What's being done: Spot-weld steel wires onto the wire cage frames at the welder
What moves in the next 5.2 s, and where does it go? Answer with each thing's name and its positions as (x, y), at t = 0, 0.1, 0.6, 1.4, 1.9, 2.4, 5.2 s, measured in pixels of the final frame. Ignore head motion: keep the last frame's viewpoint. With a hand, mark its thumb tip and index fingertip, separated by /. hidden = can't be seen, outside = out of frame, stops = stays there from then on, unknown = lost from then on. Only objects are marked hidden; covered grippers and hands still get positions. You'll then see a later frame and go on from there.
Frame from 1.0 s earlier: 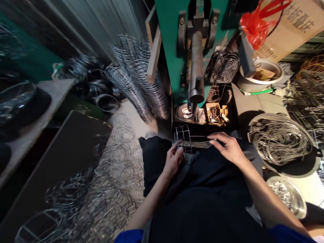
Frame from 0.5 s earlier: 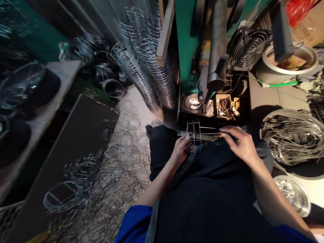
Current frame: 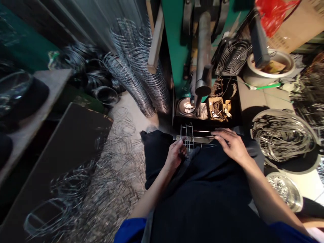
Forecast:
wire basket with loop handle: (192, 137) (191, 136) (187, 134) (177, 122) (176, 117) (176, 117) hidden
left hand: (182, 141)/(186, 139) (182, 141)/(186, 138) (180, 139)/(181, 134) (170, 130)/(171, 124) (169, 126)/(171, 120) (168, 124)/(169, 118) (116, 129)/(121, 130)
right hand: (216, 137)/(211, 134) (216, 136)/(211, 135) (209, 136)/(202, 130) (202, 121)/(195, 119) (203, 116)/(195, 114) (205, 113)/(202, 114) unknown

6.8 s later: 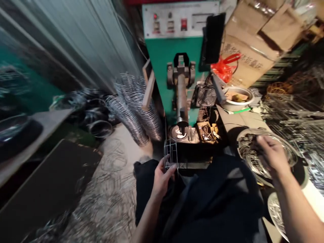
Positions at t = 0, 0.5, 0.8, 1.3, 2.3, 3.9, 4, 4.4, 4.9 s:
round wire cage frame: (171, 155) (166, 156) (172, 150) (175, 147) (175, 138) (181, 137) (181, 137) (176, 148) (169, 154)
U-shaped steel wire: (252, 145) (202, 148) (193, 149) (189, 147) (188, 137) (199, 144) (200, 143) (197, 149) (189, 156)
U-shaped steel wire: hidden hidden hidden hidden hidden hidden (259, 153) (225, 135) (205, 140)
left hand: (174, 166)/(169, 156) (171, 163)/(166, 156) (175, 161)/(170, 151) (180, 157)/(172, 148) (180, 143)/(171, 136) (191, 146)/(180, 138) (190, 145)/(179, 137) (185, 162)/(169, 148) (179, 169)/(167, 156)
right hand: (262, 138)/(256, 141) (216, 141)/(216, 145) (205, 143)/(213, 150) (198, 143)/(207, 148) (195, 133)/(205, 138) (251, 156)/(251, 155) (258, 151)/(257, 153) (238, 133)/(237, 140) (218, 135)/(224, 144)

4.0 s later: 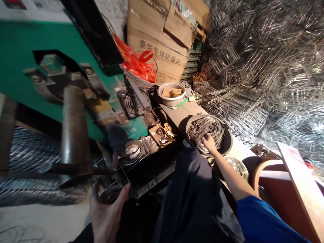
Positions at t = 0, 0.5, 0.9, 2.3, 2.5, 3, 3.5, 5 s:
round wire cage frame: (110, 180) (107, 202) (100, 218) (109, 196) (109, 195) (110, 193) outside (109, 199)
U-shaped steel wire: (144, 167) (143, 178) (136, 194) hidden hidden hidden hidden hidden
U-shaped steel wire: (204, 138) (166, 146) (146, 165) (137, 165) (137, 163) (140, 166) hidden hidden
left hand: (129, 183)/(111, 179) (126, 215)/(97, 209) (123, 231)/(97, 224) (130, 205)/(101, 201) (129, 203)/(100, 198) (129, 199)/(104, 193) outside (112, 212)/(113, 205)
right hand: (202, 137)/(202, 138) (175, 139)/(179, 145) (156, 154)/(168, 157) (145, 155)/(160, 154) (145, 153)/(158, 153) (144, 151)/(158, 152) (161, 195)/(158, 188) (135, 160)/(151, 155)

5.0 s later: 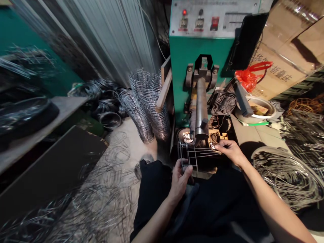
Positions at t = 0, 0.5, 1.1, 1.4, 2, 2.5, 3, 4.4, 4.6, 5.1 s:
round wire cage frame: (188, 157) (189, 154) (189, 156) (188, 152) (188, 148) (188, 161) (197, 227) (205, 217) (205, 220) (204, 220)
left hand: (191, 166)/(188, 163) (192, 161)/(190, 159) (193, 165)/(187, 156) (191, 161)/(186, 153) (193, 155)/(187, 148) (193, 174)/(190, 168) (187, 175)/(189, 168) (186, 150)/(188, 152) (186, 150)/(188, 153) (186, 151)/(186, 154)
right hand: (215, 146)/(224, 151) (215, 143)/(225, 149) (217, 151)/(221, 158) (213, 148)/(219, 155) (213, 142)/(219, 149) (227, 155)/(227, 152) (201, 174)/(199, 168) (207, 151)/(204, 150) stops

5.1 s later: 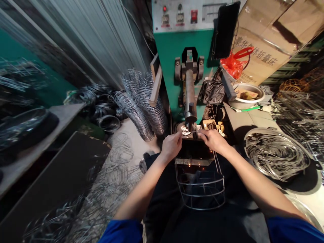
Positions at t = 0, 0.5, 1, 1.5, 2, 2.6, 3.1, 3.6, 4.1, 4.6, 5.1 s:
round wire cage frame: (201, 189) (207, 181) (209, 177) (208, 176) (203, 185) (192, 172) (190, 159) (176, 150) (175, 148) (172, 145) (171, 142)
left hand: (181, 137)/(182, 140) (182, 135)/(182, 139) (182, 134)/(182, 138) (182, 135)/(183, 138) (181, 154)/(179, 149) (189, 178)/(176, 169) (192, 171)/(182, 163) (185, 163)/(174, 156) (182, 162)/(172, 154) (181, 156)/(169, 149) (180, 154)/(168, 147)
right hand: (199, 134)/(199, 136) (199, 133)/(200, 138) (198, 134)/(201, 138) (198, 133)/(201, 138) (208, 147)/(213, 154) (255, 165)/(255, 163) unknown

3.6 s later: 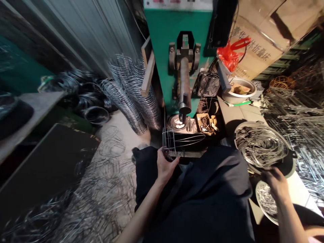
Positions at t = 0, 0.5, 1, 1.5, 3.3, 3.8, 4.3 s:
round wire cage frame: (170, 142) (168, 141) (165, 137) (164, 134) (181, 177) (177, 169) (172, 157)
left hand: (179, 155)/(167, 148) (175, 154)/(165, 147) (174, 148)/(163, 142) (173, 147)/(161, 140) (180, 199)/(182, 187) (183, 184)/(180, 176) (170, 155)/(170, 153)
right hand: (260, 163)/(260, 164) (192, 138)/(188, 137) (187, 132)/(184, 132) (186, 130)/(182, 130) (263, 196)/(266, 201) unknown

